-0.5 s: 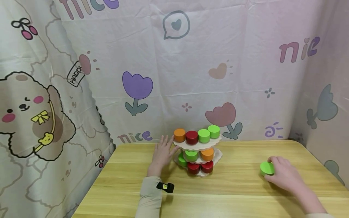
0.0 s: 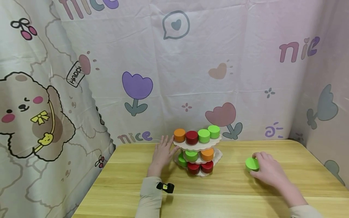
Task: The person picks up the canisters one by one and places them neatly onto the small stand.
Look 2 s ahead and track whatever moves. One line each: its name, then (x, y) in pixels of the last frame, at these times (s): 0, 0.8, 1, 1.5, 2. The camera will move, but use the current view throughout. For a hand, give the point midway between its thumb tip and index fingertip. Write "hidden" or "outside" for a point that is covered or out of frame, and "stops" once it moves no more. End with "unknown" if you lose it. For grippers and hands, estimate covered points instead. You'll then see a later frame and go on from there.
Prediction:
green round canister: (252, 164) (231, 161) (226, 161) (220, 160) (217, 158)
right hand: (250, 167) (228, 163) (224, 162) (218, 161) (214, 159)

